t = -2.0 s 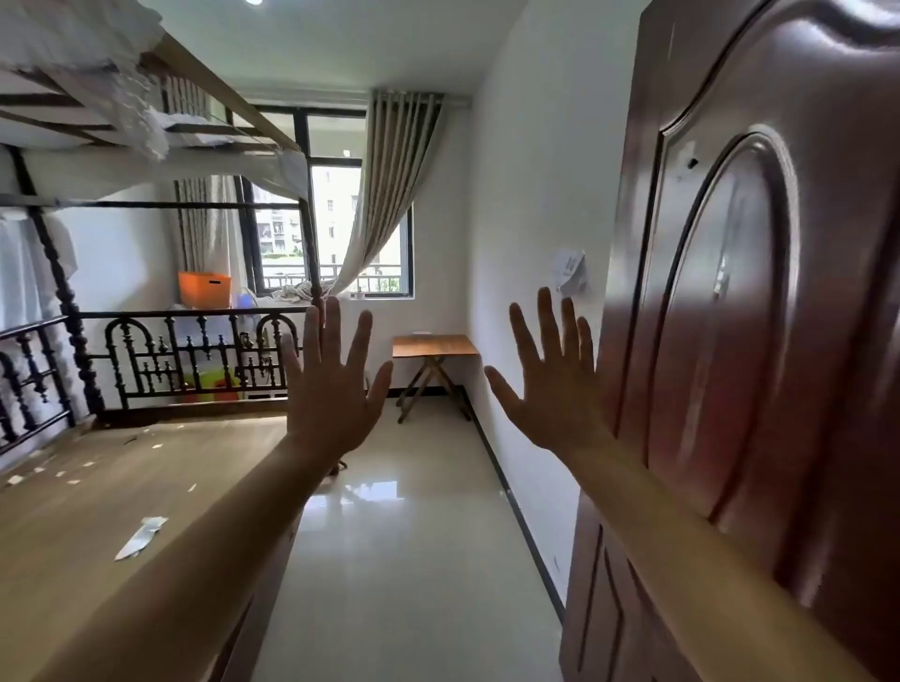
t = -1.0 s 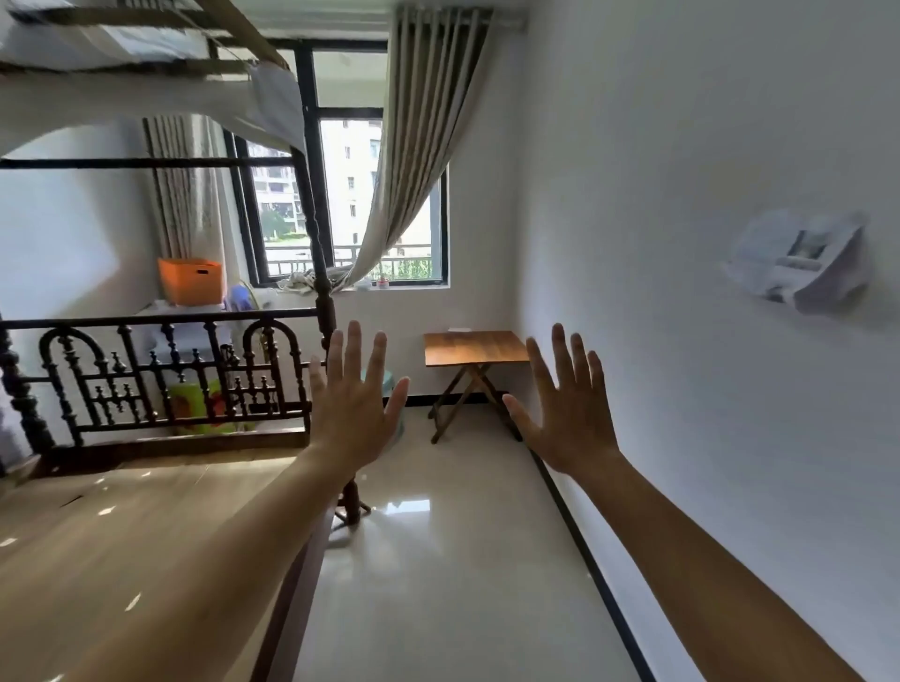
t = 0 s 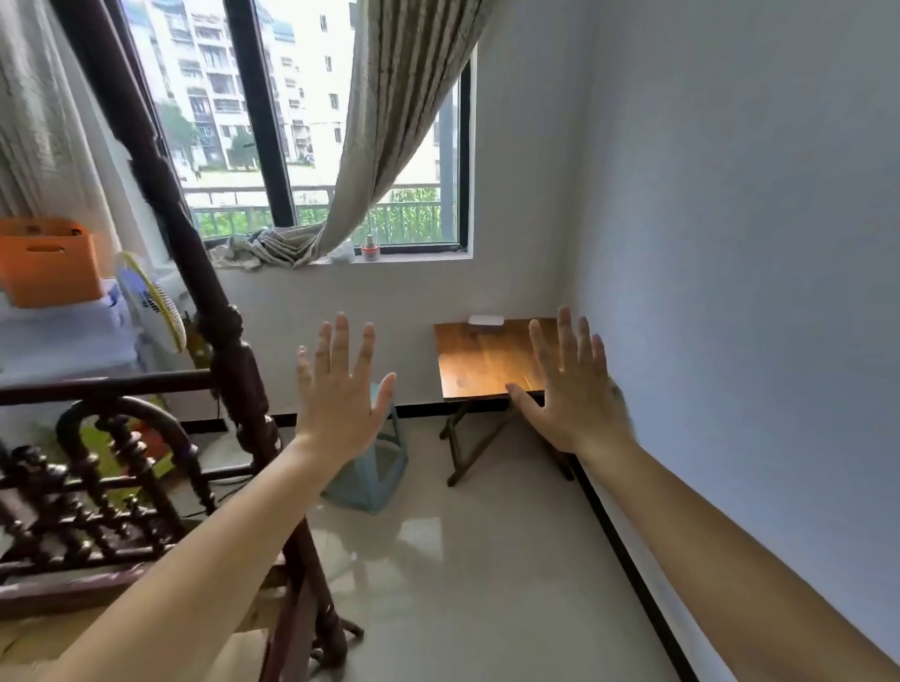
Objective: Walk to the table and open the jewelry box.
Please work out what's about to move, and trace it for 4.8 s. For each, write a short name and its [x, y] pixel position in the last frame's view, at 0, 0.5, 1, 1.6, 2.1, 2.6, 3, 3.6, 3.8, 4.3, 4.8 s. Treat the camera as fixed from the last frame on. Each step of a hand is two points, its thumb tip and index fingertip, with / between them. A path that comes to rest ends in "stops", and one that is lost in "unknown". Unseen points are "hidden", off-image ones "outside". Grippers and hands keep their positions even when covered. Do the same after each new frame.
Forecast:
clear jewelry box with white lid: [487, 322] [487, 322] [487, 322] [487, 322] [487, 322] [487, 322] [484, 325] [466, 337] [465, 335] [460, 330] [473, 334]
left hand: [391, 379]/[366, 330] [419, 273]/[405, 253] [427, 252]/[421, 236] [470, 261]/[469, 251] [488, 305]/[491, 299] [493, 329]/[497, 322] [486, 337]/[494, 328] [455, 339]/[470, 330] [456, 339]/[471, 331] [463, 320]/[470, 314] [478, 324]/[483, 318]
right hand: [512, 384]/[541, 321] [480, 271]/[499, 242] [463, 260]/[479, 240] [499, 268]/[518, 257] [510, 311]/[530, 308] [496, 346]/[513, 348] [492, 349]/[505, 352] [467, 352]/[482, 349] [462, 342]/[477, 338] [472, 332]/[487, 328] [480, 334]/[496, 329]

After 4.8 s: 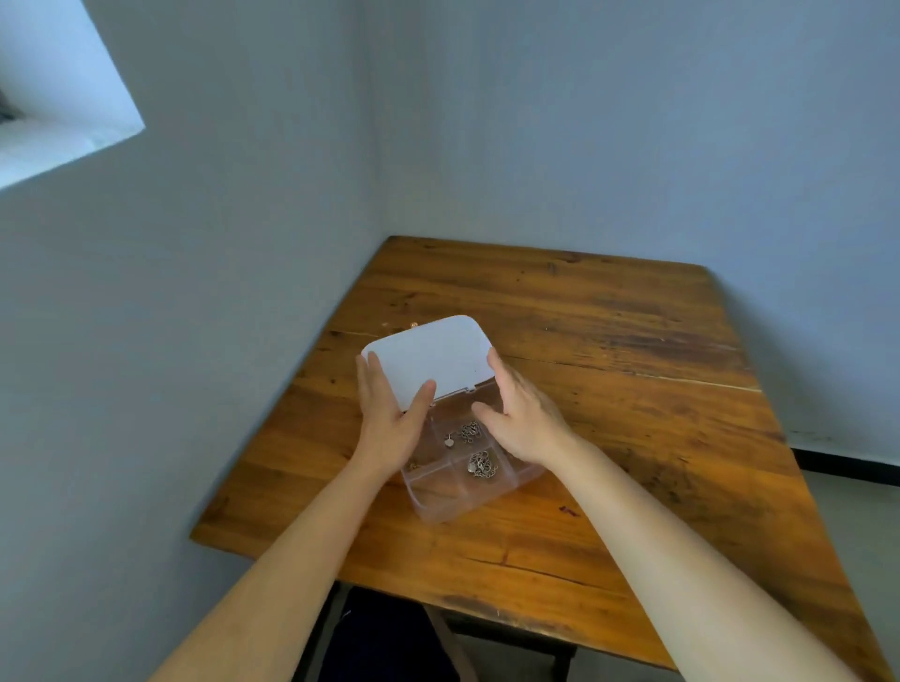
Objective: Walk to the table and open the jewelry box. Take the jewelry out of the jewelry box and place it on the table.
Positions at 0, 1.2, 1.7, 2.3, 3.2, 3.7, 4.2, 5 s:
silver chain necklace with pendant: [481, 464] [481, 464] [485, 460] [513, 333] [605, 527] stops
thin chain necklace with crystal pendant: hidden [507, 448] [506, 442] [631, 346] [736, 569] hidden hidden [748, 570]
left hand: [435, 382]/[382, 349] [494, 471]/[474, 444] [483, 448]/[488, 443] [504, 320]/[507, 328] [613, 494]/[613, 492] [499, 418]/[497, 408] [474, 439]/[468, 407] [473, 443]/[483, 415]
right hand: [473, 398]/[491, 346] [502, 451]/[511, 430] [494, 443]/[498, 433] [632, 341]/[627, 332] [747, 536]/[742, 517] [609, 451]/[606, 435] [499, 451]/[508, 391] [496, 438]/[491, 426]

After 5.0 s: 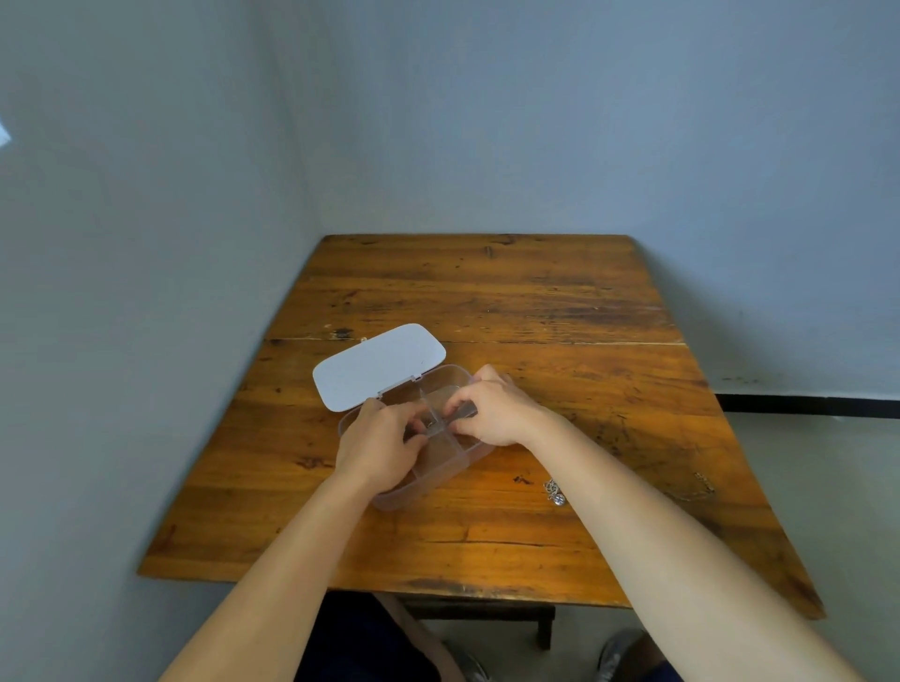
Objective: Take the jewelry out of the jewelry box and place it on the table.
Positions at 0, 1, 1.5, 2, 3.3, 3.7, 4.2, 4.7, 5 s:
silver chain necklace with round white pendant: [416, 429] [414, 387] [512, 338] [583, 454] stops
bright silver bracelet: [456, 411] [484, 380] [608, 354] [659, 452] [660, 463] stops
gold chain with red charm: [363, 447] [363, 447] [363, 447] [363, 447] [363, 447] [363, 447] [368, 450] [421, 369] [532, 335]
left hand: [425, 430]/[432, 402] [415, 395]/[413, 390] [516, 326]/[515, 324] [595, 433]/[584, 420] [327, 416]/[330, 421] [324, 421]/[331, 422] [329, 415]/[342, 425] [331, 416]/[324, 413] [369, 367]/[346, 351]
right hand: [447, 421]/[442, 411] [484, 370]/[479, 368] [622, 317]/[615, 315] [664, 433]/[657, 424] [392, 457]/[378, 417] [356, 471]/[347, 431] [357, 471]/[358, 459] [396, 381]/[403, 371] [509, 338]/[517, 330]

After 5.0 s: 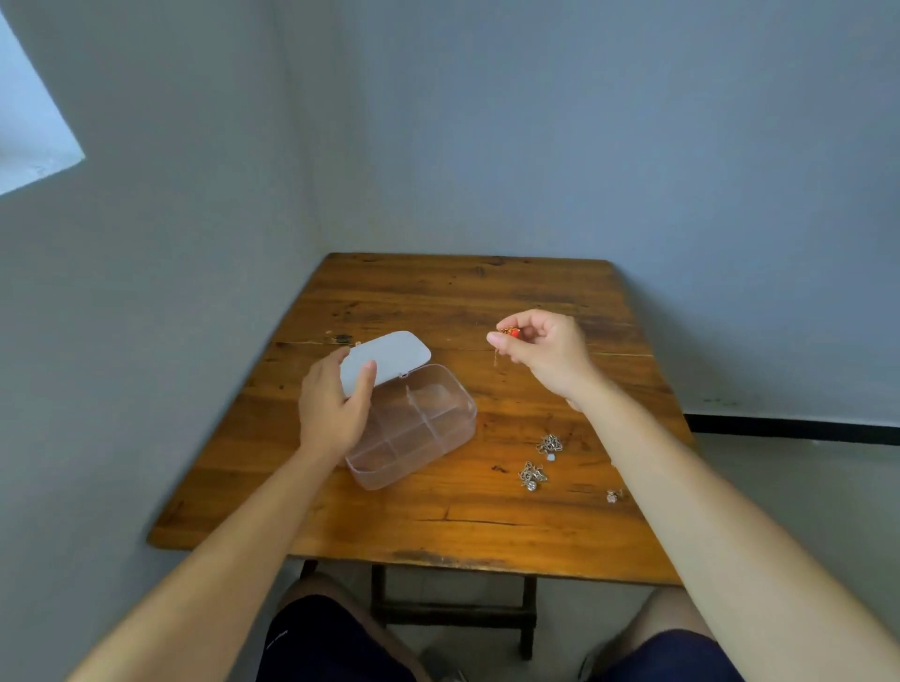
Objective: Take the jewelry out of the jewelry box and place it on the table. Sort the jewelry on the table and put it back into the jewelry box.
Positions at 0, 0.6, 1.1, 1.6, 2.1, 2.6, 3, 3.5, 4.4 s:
silver chain necklace with pendant: [532, 477] [532, 477] [529, 477] [527, 477] [536, 479] [530, 479] [474, 411] [414, 426] [412, 449]
thin chain necklace with crystal pendant: [615, 495] [615, 495] [615, 495] [629, 491] [605, 492] [597, 490] [548, 434] [457, 373] hidden
gold chain with red charm: [510, 335] [605, 416] stops
left hand: [368, 361]/[348, 348] [556, 435]/[533, 409] [546, 463]/[528, 449] [542, 481]/[532, 466] [536, 477]/[532, 474] [526, 456]/[521, 456] [471, 384]/[467, 389] [412, 402]/[408, 402] [523, 414]/[506, 402]
right hand: [490, 336]/[498, 329] [603, 426]/[614, 402] [606, 473]/[663, 448] [612, 485]/[643, 479] [602, 489]/[616, 496] [595, 483]/[603, 484] [547, 430]/[554, 435] [458, 361]/[462, 368] [562, 419]/[557, 417]

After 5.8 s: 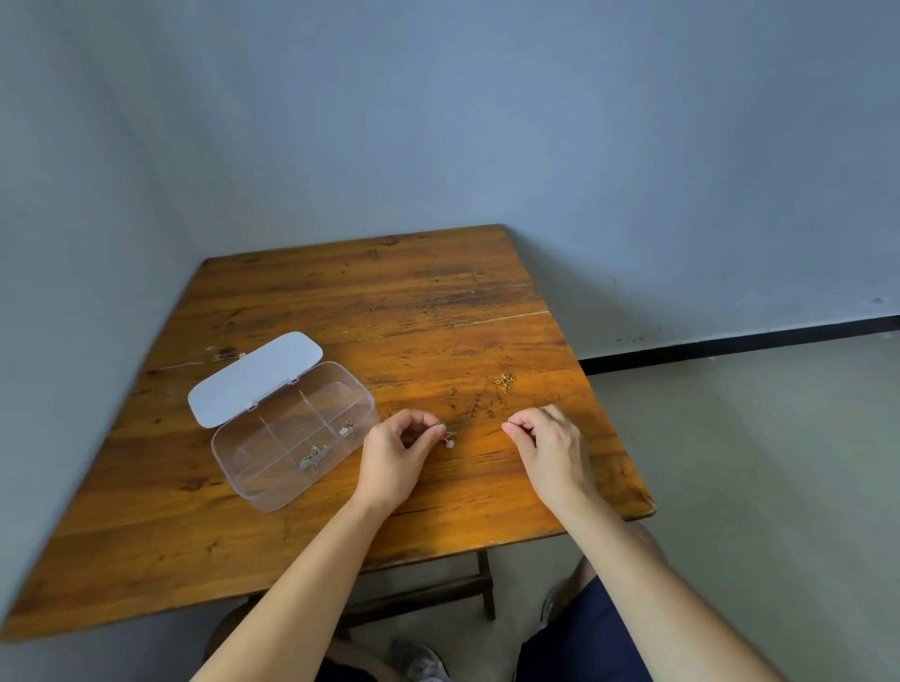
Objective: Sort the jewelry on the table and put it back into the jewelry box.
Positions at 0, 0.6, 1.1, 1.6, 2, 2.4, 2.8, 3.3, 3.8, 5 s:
silver chain necklace with round white pendant: [447, 437] [292, 364] [299, 422] stops
bright silver bracelet: [509, 426] [414, 401] [340, 361] [328, 399] stops
gold chain with red charm: [505, 381] [505, 381] [505, 381] [505, 381] [505, 381] [501, 383] [491, 392] [475, 402] [313, 412] [259, 439]
left hand: [441, 428]/[440, 428] [282, 345]/[281, 345] [292, 399]/[282, 391] [293, 395]/[282, 391] [423, 374]/[413, 365] [452, 429]/[439, 406] [454, 429]/[438, 404] [369, 401]/[364, 385] [222, 429]/[201, 417] [216, 434]/[201, 421]
right hand: [510, 429]/[513, 427] [412, 401]/[414, 399] [336, 354]/[337, 352] [347, 384]/[349, 356] [473, 382]/[488, 358] [492, 384]/[506, 367] [492, 392]/[498, 387] [474, 398]/[481, 393] [318, 403]/[325, 400] [259, 431]/[264, 427]

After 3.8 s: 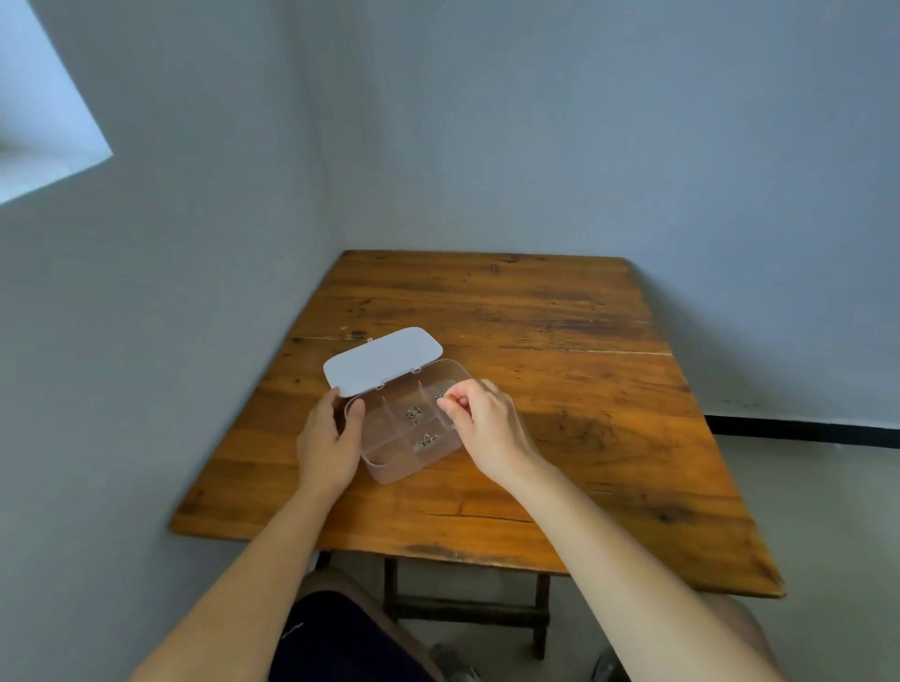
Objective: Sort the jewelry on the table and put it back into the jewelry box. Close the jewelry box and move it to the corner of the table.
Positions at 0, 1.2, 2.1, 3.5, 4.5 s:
gold chain with red charm: [442, 404] [394, 416] [571, 332] [573, 343] [573, 343]
left hand: [357, 401]/[338, 386] [351, 404]/[337, 390] [526, 366]/[498, 343] [351, 331]/[298, 331] [428, 435]/[425, 395]
right hand: [447, 397]/[450, 395] [393, 410]/[394, 407] [567, 319]/[576, 318] [404, 429]/[461, 360] [475, 431]/[483, 380]

